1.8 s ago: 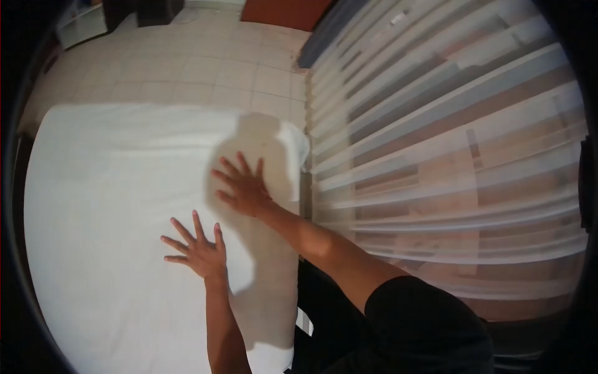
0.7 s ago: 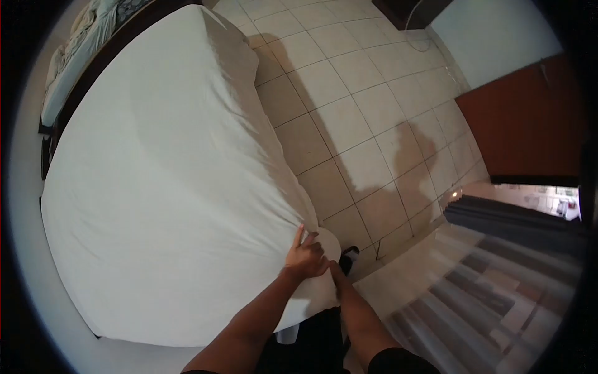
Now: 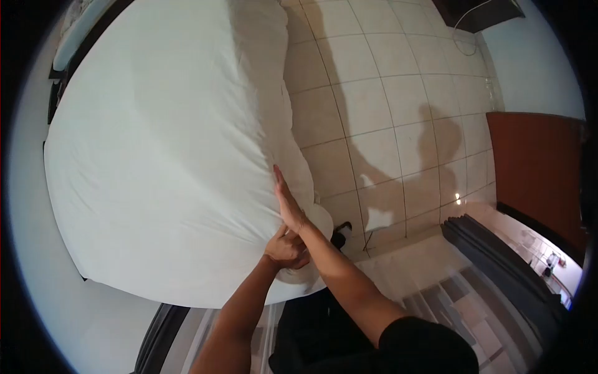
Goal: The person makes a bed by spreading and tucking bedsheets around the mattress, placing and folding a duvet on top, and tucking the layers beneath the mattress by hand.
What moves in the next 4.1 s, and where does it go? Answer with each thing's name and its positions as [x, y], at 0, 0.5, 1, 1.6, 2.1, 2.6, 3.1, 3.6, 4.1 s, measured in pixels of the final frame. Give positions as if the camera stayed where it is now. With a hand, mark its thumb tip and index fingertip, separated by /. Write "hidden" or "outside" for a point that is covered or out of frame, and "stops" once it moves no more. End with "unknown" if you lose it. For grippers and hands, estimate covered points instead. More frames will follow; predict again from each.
cream bedsheet: [168, 159] [168, 158] [166, 128] [167, 134] [227, 132] [258, 140] [255, 137] [256, 133] [209, 136]
left hand: [305, 255]/[304, 245] [303, 253]/[298, 243] [311, 245]/[300, 236] [295, 161]/[289, 166] [307, 154]/[306, 147] unknown
right hand: [282, 185]/[275, 169] [286, 178]/[287, 178] [218, 131]/[208, 113] [238, 29]/[237, 24] [294, 76]/[292, 85] [324, 82]/[319, 93] [383, 37]/[374, 46] [372, 32]/[365, 40] [325, 16]/[317, 23]

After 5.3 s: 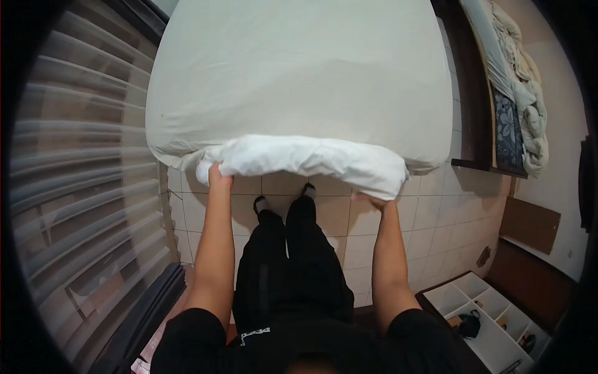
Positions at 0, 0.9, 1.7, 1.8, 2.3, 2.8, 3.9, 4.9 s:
cream bedsheet: [299, 70] [302, 79] [266, 119] [267, 112] [280, 95] [292, 80] [306, 82] [311, 95]
white duvet: [304, 157] [273, 216] [282, 234] [283, 237] [288, 248] [284, 232] [292, 250] [289, 246]
left hand: [215, 158]/[222, 151] [200, 196]/[214, 182] [196, 218]/[202, 202] [196, 218]/[204, 202] [227, 200]/[238, 197] [218, 211]/[229, 206] [203, 241]/[207, 235] [218, 237]/[226, 239]
right hand: [360, 195]/[361, 175] [341, 192]/[333, 184] [317, 205]/[308, 200] [320, 203]/[312, 198] [334, 228]/[322, 217] [364, 230]/[348, 213] [394, 213]/[395, 206] [348, 240]/[356, 234]

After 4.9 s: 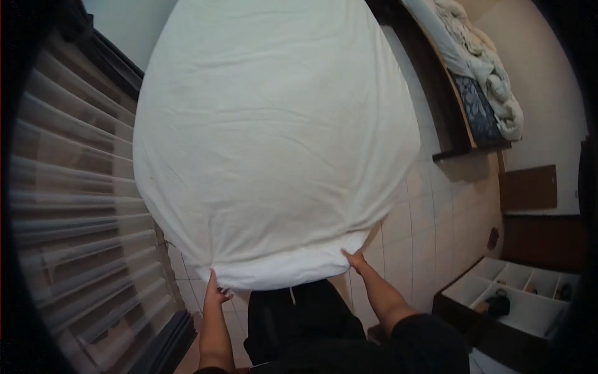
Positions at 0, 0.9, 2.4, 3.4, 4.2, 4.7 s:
cream bedsheet: [276, 122] [341, 88] [349, 59] [350, 24] outside outside
left hand: [213, 270]/[223, 273] [383, 150]/[384, 146] [425, 153]/[421, 152] [378, 71]/[367, 66] [358, 8]/[349, 3] outside
right hand: [342, 253]/[351, 246] [406, 155]/[398, 159] [409, 127]/[398, 128] [446, 106]/[444, 107] outside outside

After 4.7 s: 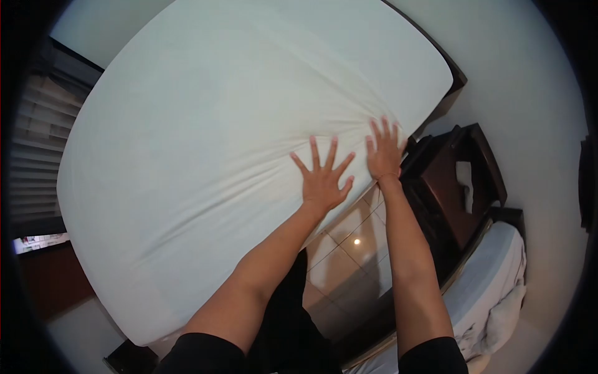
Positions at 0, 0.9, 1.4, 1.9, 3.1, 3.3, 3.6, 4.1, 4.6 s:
cream bedsheet: [215, 140] [288, 111] [263, 128] [235, 129] [159, 219] [177, 195] [209, 160] [237, 124] [242, 113]
left hand: [352, 178]/[352, 153] [406, 129]/[404, 124] [420, 126]/[410, 124] [350, 127]/[340, 110] [157, 276]/[144, 273] [227, 241]/[211, 226] [230, 277]/[210, 277] [326, 150]/[310, 132] [346, 140]/[339, 121]
right hand: [367, 140]/[370, 122] [406, 142]/[401, 159] [392, 152]/[387, 150] [401, 115]/[395, 123] [264, 138]/[260, 117] [225, 220]/[210, 204] [337, 181]/[335, 157] [393, 120]/[399, 118] [395, 131]/[401, 133]

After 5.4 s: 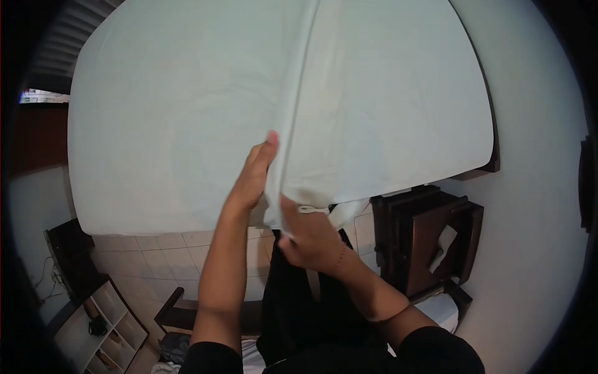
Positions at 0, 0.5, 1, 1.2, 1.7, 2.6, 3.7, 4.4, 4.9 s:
cream bedsheet: [210, 108] [195, 127] [205, 134] [211, 136] [210, 138] [180, 145] [154, 152] [123, 151] [123, 146]
left hand: [284, 144]/[293, 147] [230, 169]/[236, 162] [224, 225]/[227, 218] [224, 226]/[227, 219] [211, 214]/[214, 213] [183, 239]/[187, 238] [94, 210]/[90, 206] [80, 216]/[85, 218] [86, 214]/[92, 213]
right hand: [284, 236]/[285, 193] [248, 265]/[255, 245] [303, 231]/[306, 224] [312, 238]/[314, 231] [317, 222]/[317, 222] [280, 246]/[275, 229] [200, 217]/[197, 207] [104, 183]/[102, 172] [75, 211]/[74, 200]

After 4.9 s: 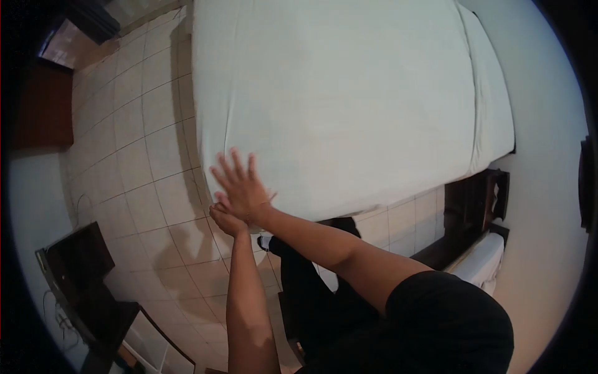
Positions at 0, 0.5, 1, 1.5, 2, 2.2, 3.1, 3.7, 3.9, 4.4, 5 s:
cream bedsheet: [336, 98] [335, 73] [359, 67] stops
left hand: [214, 203]/[221, 201] [214, 215]/[215, 219] [101, 209]/[104, 216] [72, 95]/[75, 97] [119, 14]/[124, 15] [116, 19]/[120, 20] outside outside outside outside outside
right hand: [218, 192]/[215, 168] [232, 149]/[234, 126] [219, 150]/[226, 123] [178, 157]/[186, 147] outside [164, 10]/[171, 14] outside outside outside outside [419, 9]/[424, 15]

